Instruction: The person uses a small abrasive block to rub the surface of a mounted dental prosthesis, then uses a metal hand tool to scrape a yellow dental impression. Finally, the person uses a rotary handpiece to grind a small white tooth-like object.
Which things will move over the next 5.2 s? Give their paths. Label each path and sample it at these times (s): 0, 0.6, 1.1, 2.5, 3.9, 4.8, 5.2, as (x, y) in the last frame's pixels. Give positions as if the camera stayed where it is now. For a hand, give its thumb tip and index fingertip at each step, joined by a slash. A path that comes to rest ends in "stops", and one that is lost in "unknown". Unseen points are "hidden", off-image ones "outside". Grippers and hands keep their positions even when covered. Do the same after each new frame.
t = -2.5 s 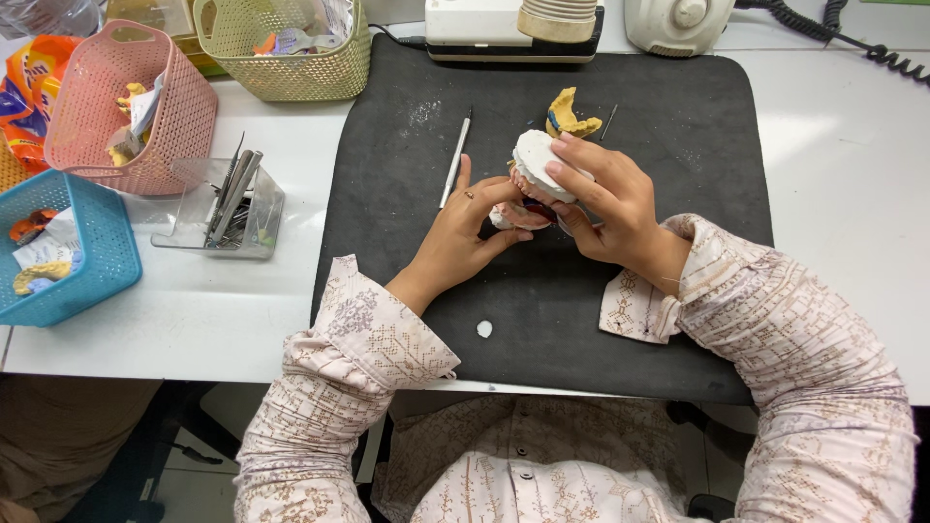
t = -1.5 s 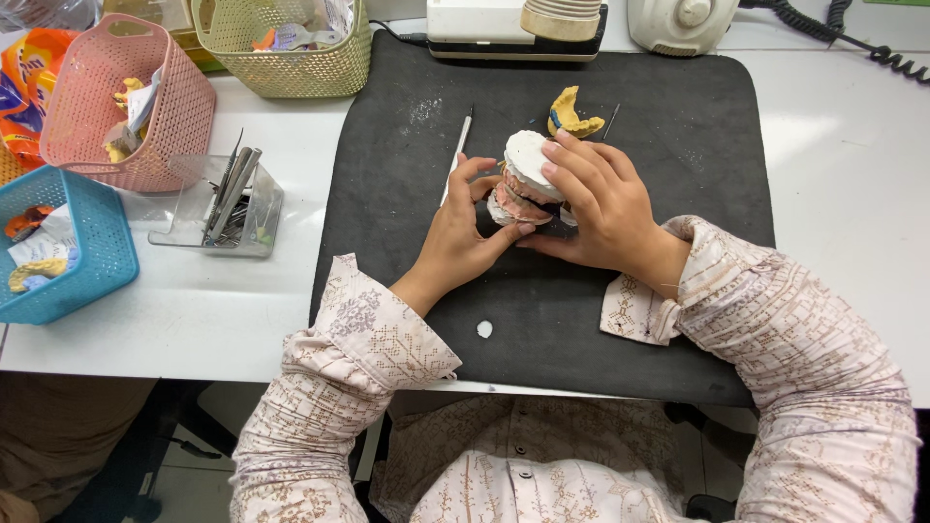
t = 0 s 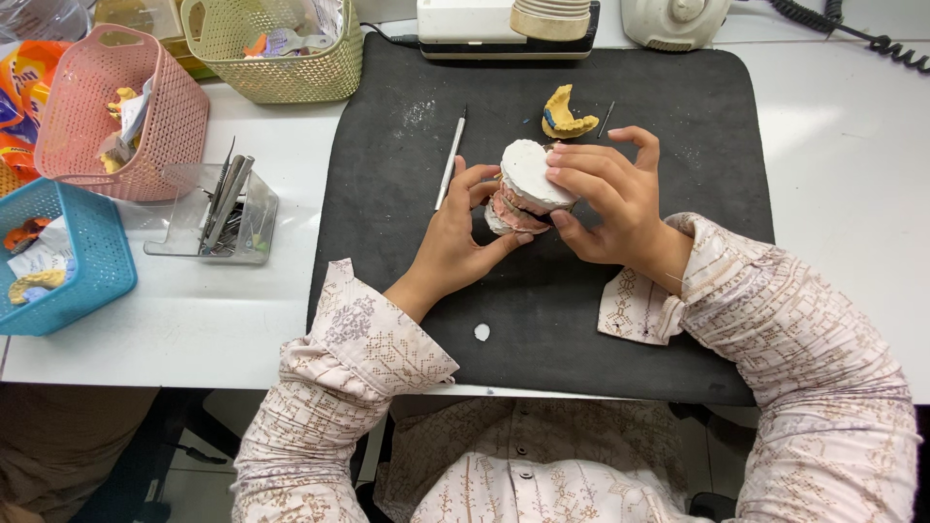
dentures on white plaster in a brass articulator: (526, 187) (543, 173) (557, 165) (552, 177) (542, 173) (447, 115) (420, 107)
small blue and white block: hidden (531, 196) (501, 157) stops
left hand: (525, 241)/(493, 170) (529, 238)/(495, 168) (533, 239)/(497, 168) (531, 254)/(510, 198) (501, 237)/(473, 157) (411, 170)/(390, 111) (400, 155)/(371, 113)
right hand: (547, 209)/(551, 175) (578, 162)/(597, 141) (613, 136)/(624, 107) (590, 153)/(616, 116) (592, 142)/(621, 98) (618, 119)/(617, 100) (608, 124)/(603, 110)

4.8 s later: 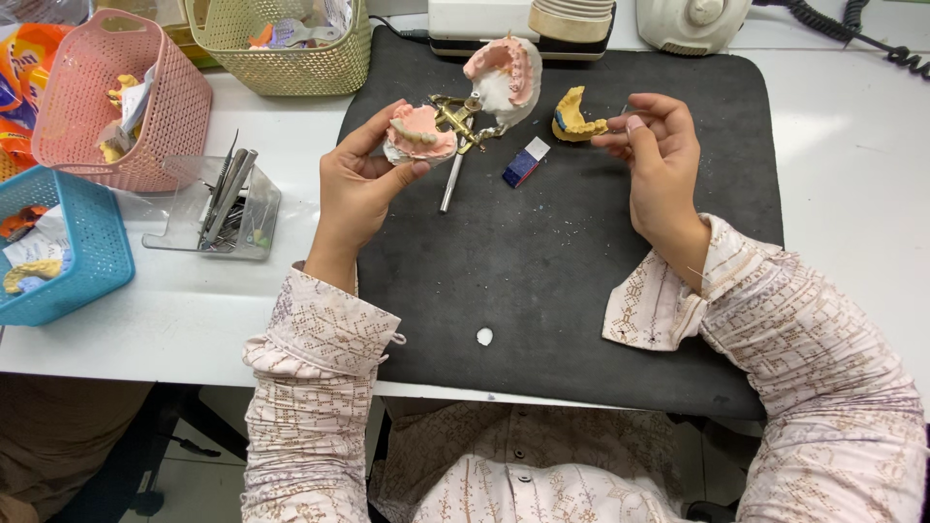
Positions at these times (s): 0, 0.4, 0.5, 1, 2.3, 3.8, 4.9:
dentures on white plaster in a brass articulator: (464, 110) (434, 102) (425, 98) (434, 103) (432, 113) stops
yellow dental cast with blue wax: (574, 118) (574, 118) (574, 118) (574, 118) (574, 118) (574, 118) (551, 225)
silver metal craft knife: (455, 169) (455, 169) (455, 169) (455, 169) (455, 169) (651, 120) (646, 101)
left hand: (424, 165)/(404, 105) (413, 149)/(384, 106) (410, 147)/(381, 107) (418, 152)/(387, 113) (456, 199)/(381, 108) (553, 269)/(580, 278) (559, 262)/(543, 215)
right hand: (636, 119)/(636, 100) (626, 124)/(621, 109) (624, 124)/(618, 111) (619, 126)/(611, 117) (615, 130)/(606, 122) (597, 134)/(597, 113) (627, 200)/(619, 163)

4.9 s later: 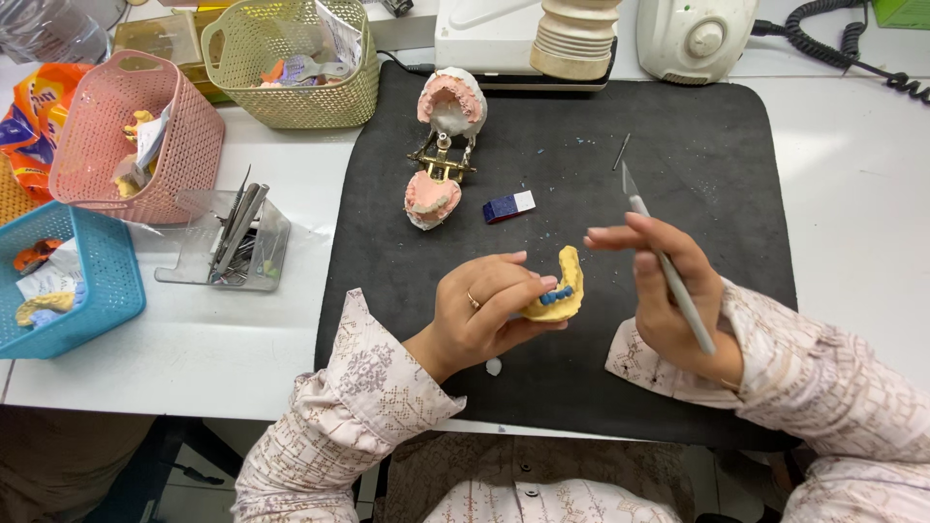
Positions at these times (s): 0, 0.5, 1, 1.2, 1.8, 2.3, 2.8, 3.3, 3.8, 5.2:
yellow dental cast with blue wax: (558, 293) (556, 309) (550, 315) (550, 318) (554, 316) stops
silver metal craft knife: (667, 261) (663, 330) (689, 359) (696, 359) (691, 363) (696, 362) (693, 365) stops
left hand: (567, 323)/(550, 281) (565, 339)/(546, 296) (563, 345)/(546, 303) (562, 345)/(548, 306) stops
right hand: (638, 262)/(630, 224) (614, 325)/(615, 304) (620, 356)/(617, 328) (622, 356)/(619, 326) (619, 355)/(616, 326) (621, 354)/(618, 330) (617, 357)/(616, 332) stops

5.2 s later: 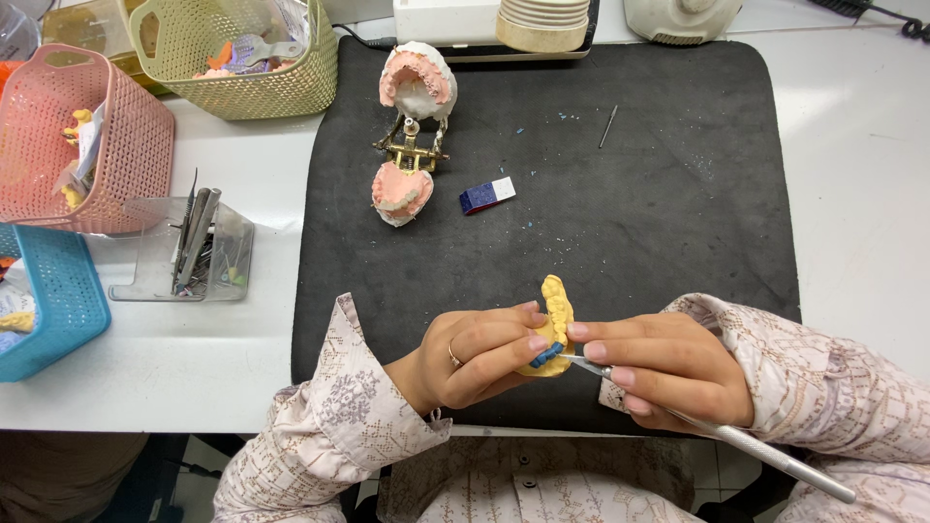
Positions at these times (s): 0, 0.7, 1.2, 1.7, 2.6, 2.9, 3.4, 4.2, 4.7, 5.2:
yellow dental cast with blue wax: (552, 336) (530, 295) (542, 259) (531, 283) (524, 278) (540, 291) (535, 290) (541, 310) (536, 307) (528, 307)
silver metal craft knife: (709, 426) (651, 384) (638, 324) (633, 341) (622, 317) (623, 305) (661, 300) (693, 347) (686, 348) (673, 377)
left hand: (561, 364)/(543, 339) (549, 326)/(523, 319) (529, 295)/(532, 273) (540, 308)/(543, 240) (525, 285)/(527, 232) (539, 299)/(550, 255) (522, 288)/(537, 243) (533, 310)/(543, 273) (525, 298)/(539, 279) (515, 284)/(537, 290)
right hand: (624, 391)/(615, 367) (592, 360)/(584, 343) (563, 304)/(579, 281) (571, 315)/(579, 306) (551, 297)/(551, 267) (554, 285)/(550, 270) (613, 265)/(601, 234) (608, 336)/(606, 312) (601, 328)/(600, 315) (593, 342)/(590, 335)

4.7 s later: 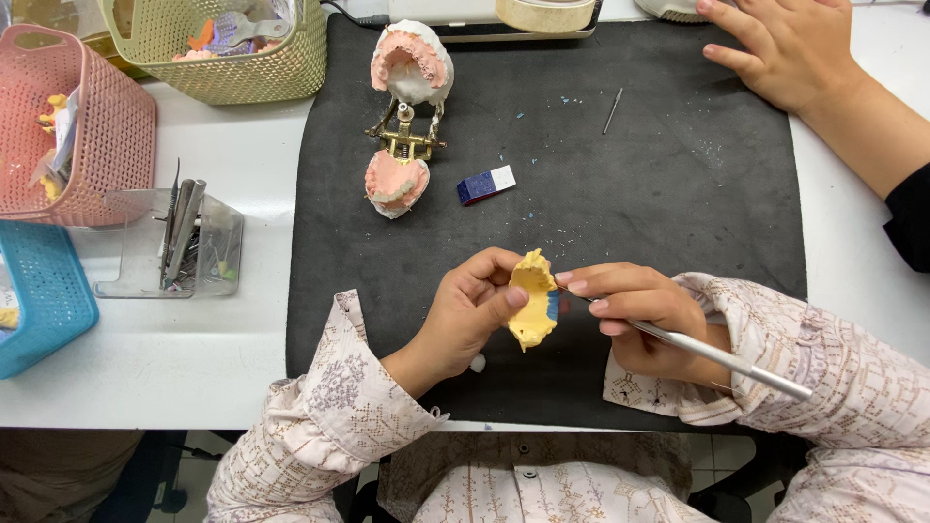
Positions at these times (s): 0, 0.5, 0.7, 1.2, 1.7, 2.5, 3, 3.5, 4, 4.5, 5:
yellow dental cast with blue wax: (533, 299) (526, 300) (525, 300) (527, 305) (526, 309) stops
silver metal craft knife: (686, 343) (673, 372) (669, 372) (666, 377) (671, 380) (675, 383) (675, 383) (667, 384) (667, 384) (678, 380) (684, 360)
left hand: (522, 291)/(536, 271) (512, 277)/(534, 282) (514, 279)/(534, 284) (516, 286)/(532, 285) (516, 288)/(534, 287) (514, 283)/(536, 291) (516, 286)/(538, 294) stops
right hand: (599, 322)/(598, 308) (591, 336)/(588, 329) (586, 340)/(585, 330) (593, 340)/(583, 333) (594, 348)/(584, 338) (593, 348)/(593, 341) (589, 353)/(587, 345) (590, 351)/(584, 343) (590, 357)/(583, 346) (595, 354)/(595, 345) (595, 345)/(594, 334)

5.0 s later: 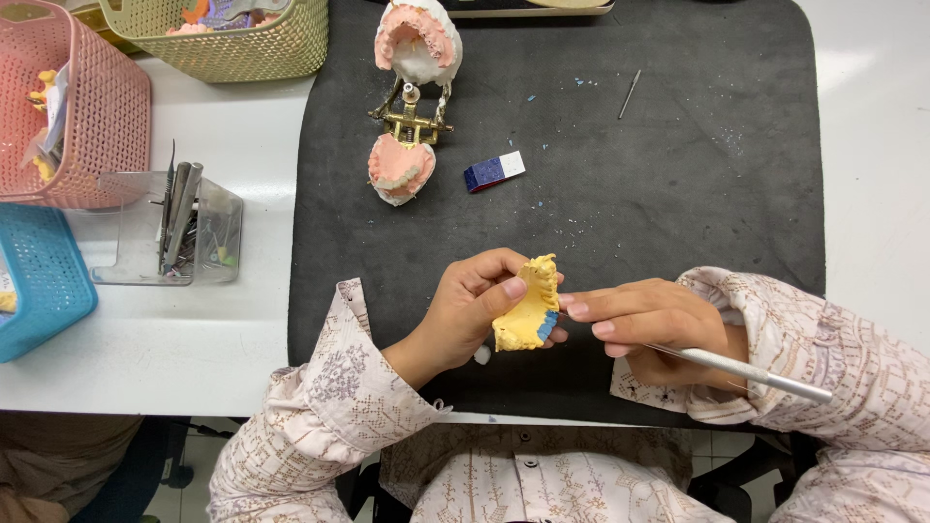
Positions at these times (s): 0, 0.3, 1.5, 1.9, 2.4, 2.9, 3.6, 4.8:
yellow dental cast with blue wax: (529, 305) (528, 307) (540, 318) (540, 321) (541, 321) (546, 319) (557, 336) (558, 343)
silver metal craft knife: (696, 356) (699, 346) (704, 360) (700, 362) (700, 361) (708, 348) (670, 418) (677, 430)
left hand: (521, 280)/(540, 289) (519, 284)/(541, 290) (533, 308)/(546, 282) (536, 312)/(550, 282) (535, 311)/(550, 281) (539, 314)/(546, 279) (567, 362)/(526, 332) (567, 370)/(529, 345)
right hand: (602, 338)/(602, 328) (610, 343)/(605, 325) (607, 345)/(605, 323) (600, 341)/(599, 325) (599, 337)/(601, 327) (609, 340)/(607, 314) (576, 363)/(583, 364) (575, 371)/(589, 366)

